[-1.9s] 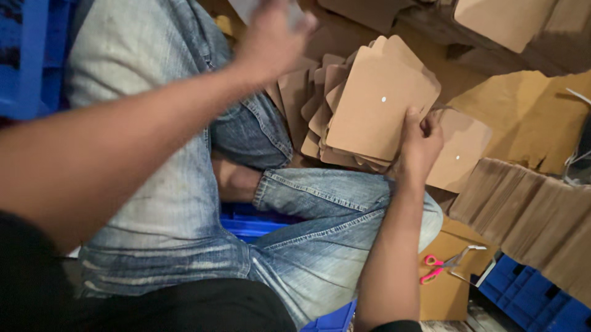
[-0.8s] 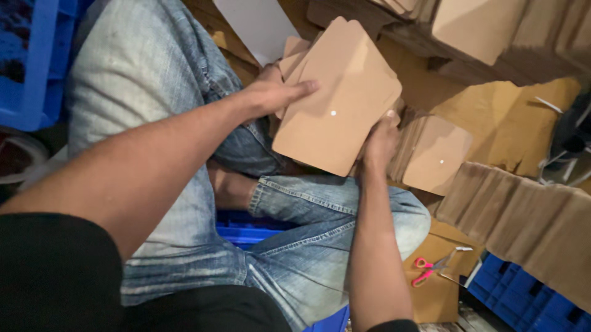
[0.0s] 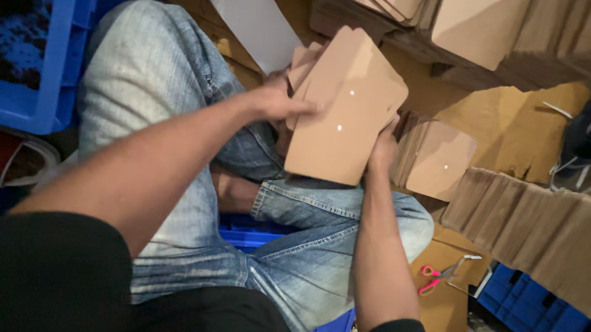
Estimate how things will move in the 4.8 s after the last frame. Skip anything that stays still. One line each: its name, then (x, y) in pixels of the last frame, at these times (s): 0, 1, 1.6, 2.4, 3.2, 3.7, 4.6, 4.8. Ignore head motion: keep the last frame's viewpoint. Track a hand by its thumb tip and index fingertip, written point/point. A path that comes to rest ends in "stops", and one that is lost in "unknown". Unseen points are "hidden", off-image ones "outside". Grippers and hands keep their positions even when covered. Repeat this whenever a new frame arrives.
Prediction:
thick stack of brown cardboard cards: (342, 106) (338, 109) (391, 98) (358, 128) (343, 120) (347, 131) (347, 136) (350, 129)
left hand: (316, 110)/(301, 74) (312, 103)/(273, 52) (333, 133)/(347, 26) (292, 167)/(337, 101) (391, 59)/(382, 50) (327, 74)/(325, 90) (286, 166)/(317, 87) (294, 153)/(314, 83)
right hand: (393, 118)/(371, 135) (389, 111)/(366, 99) (403, 144)/(418, 116) (356, 174)/(418, 122) (351, 170)/(397, 127) (352, 178)/(416, 113) (353, 179)/(412, 113) (356, 171)/(406, 113)

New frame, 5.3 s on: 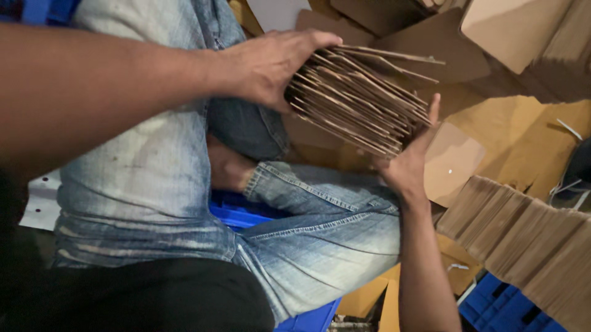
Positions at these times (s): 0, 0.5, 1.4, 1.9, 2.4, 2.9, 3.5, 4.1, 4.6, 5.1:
thick stack of brown cardboard cards: (358, 101) (353, 109) (351, 96) (356, 92) (364, 88) (361, 87) (362, 90) (371, 92) (369, 88) (354, 93)
left hand: (298, 112)/(339, 38) (281, 134)/(367, 60) (286, 121)/(381, 49) (312, 129)/(378, 48) (335, 134)/(400, 48) (328, 126)/(384, 58) (335, 118)/(392, 57) (338, 122)/(394, 56) (337, 128)/(391, 55) (339, 137)/(385, 61)
right hand: (358, 149)/(441, 103) (355, 153)/(418, 93) (361, 138)/(408, 43) (353, 135)/(403, 40) (348, 132)/(409, 45) (377, 98)/(415, 43) (403, 74)/(415, 45) (424, 88)/(432, 63) (380, 86)/(433, 61) (404, 73)/(422, 44)

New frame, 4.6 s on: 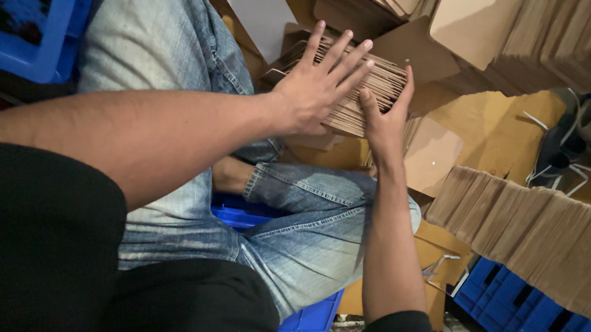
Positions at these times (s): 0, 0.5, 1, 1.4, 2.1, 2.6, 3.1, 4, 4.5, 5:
thick stack of brown cardboard cards: (353, 92) (339, 97) (334, 88) (339, 90) (354, 94) (352, 96) stops
left hand: (326, 131)/(370, 62) (329, 139)/(365, 67) (336, 79)/(333, 23) (319, 50)/(316, 37) (344, 64)/(328, 31) (334, 59)/(324, 29) (325, 54)/(317, 22) (324, 45)/(320, 48) (325, 51)/(325, 46) (335, 49)/(328, 49)
right hand: (362, 90)/(407, 65) (383, 77)/(396, 50) (376, 70)/(374, 60) (379, 74)/(379, 61) (438, 83)/(421, 61) (418, 96)/(401, 71) (401, 89)/(399, 66) (405, 89)/(375, 80) (403, 88)/(396, 69) (378, 83)/(406, 47)

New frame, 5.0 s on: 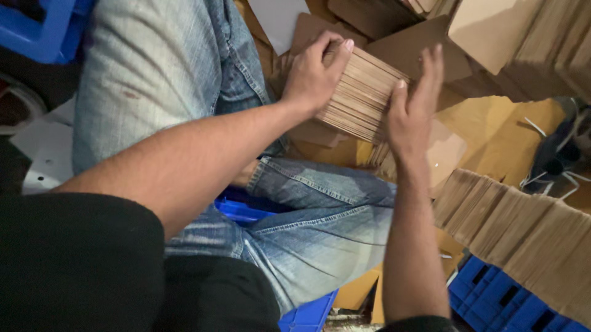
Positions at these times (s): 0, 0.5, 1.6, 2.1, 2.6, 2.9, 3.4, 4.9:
thick stack of brown cardboard cards: (360, 94) (354, 90) (465, 177) (461, 175) (464, 171) (457, 165) stops
thin bunch of brown cardboard cards: (312, 28) (312, 28) (312, 28) (312, 28) (312, 28) (312, 28) (312, 28) (363, 93)
right hand: (391, 82)/(422, 47) (332, 135)/(362, 50) (479, 203)/(466, 175) (475, 204)/(466, 181) (441, 210)/(463, 221) (449, 225)/(463, 233) (454, 228)/(466, 231) (365, 116)/(378, 107)

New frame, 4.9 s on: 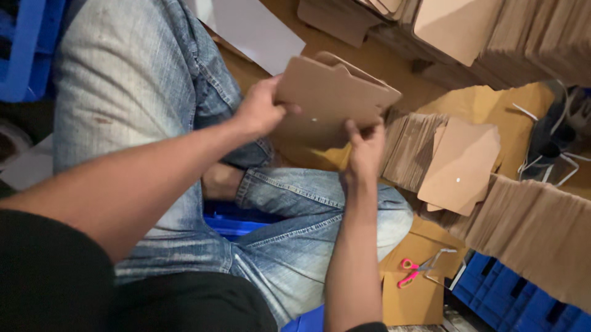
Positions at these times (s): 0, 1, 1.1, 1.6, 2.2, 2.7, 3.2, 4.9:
thin bunch of brown cardboard cards: (331, 103) (309, 100) (310, 99) (305, 95) (304, 92) (301, 91) (311, 97) hidden
left hand: (301, 109)/(300, 81) (299, 109)/(274, 43) (301, 105)/(275, 41) (280, 67)/(259, 29) (260, 52)/(263, 44) (248, 49)/(257, 56) (279, 70)/(271, 58) unknown
right hand: (348, 121)/(361, 111) (359, 112)/(351, 100) (356, 111)/(349, 99) (357, 108)/(346, 94) (357, 108)/(347, 93) (357, 110)/(354, 99) (364, 110)/(347, 91) (427, 153)/(403, 111)

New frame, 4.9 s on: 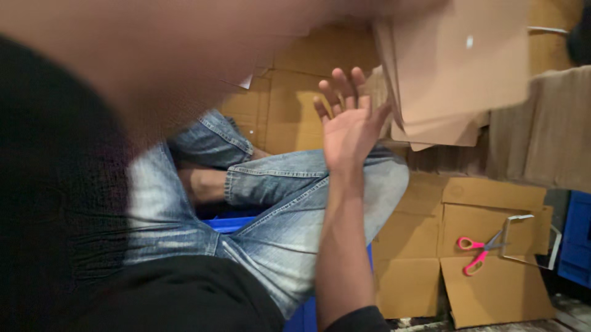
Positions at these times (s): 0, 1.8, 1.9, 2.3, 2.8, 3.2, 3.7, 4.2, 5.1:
white sticker sheet: hidden hidden hidden (256, 57) (273, 111) (240, 129) (232, 128) (233, 125) (245, 111)
right hand: (389, 97)/(353, 69) (346, 114)/(333, 119) (344, 114)/(331, 120) (328, 106)/(318, 111) (322, 114)/(326, 108) (285, 118)/(288, 115) (259, 125)/(262, 120) (260, 132)/(262, 126) outside

